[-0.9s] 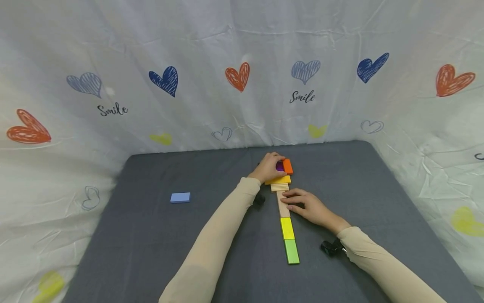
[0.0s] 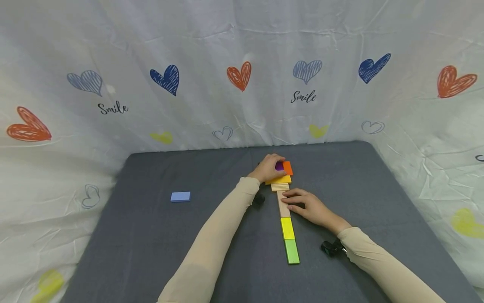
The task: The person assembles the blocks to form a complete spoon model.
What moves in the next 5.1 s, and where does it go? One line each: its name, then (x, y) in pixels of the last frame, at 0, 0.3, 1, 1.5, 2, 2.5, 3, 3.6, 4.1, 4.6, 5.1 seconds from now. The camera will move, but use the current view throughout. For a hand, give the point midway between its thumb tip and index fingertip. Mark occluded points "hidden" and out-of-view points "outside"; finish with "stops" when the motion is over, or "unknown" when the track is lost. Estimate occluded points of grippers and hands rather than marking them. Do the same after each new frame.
light blue rectangular block: (180, 196) (180, 196) (180, 196) (180, 196) (180, 196) (180, 196) (180, 196) (180, 197) (181, 194) (221, 174) (254, 156)

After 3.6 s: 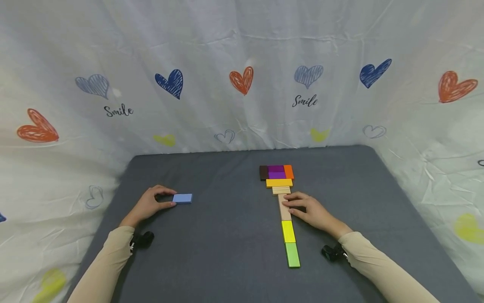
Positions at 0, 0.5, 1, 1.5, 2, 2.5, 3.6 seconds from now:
light blue rectangular block: (182, 199) (183, 196) (223, 177) (255, 159) (268, 158) (275, 160) hidden
left hand: (173, 199) (175, 197) (214, 178) (247, 161) (260, 158) (267, 159) unknown

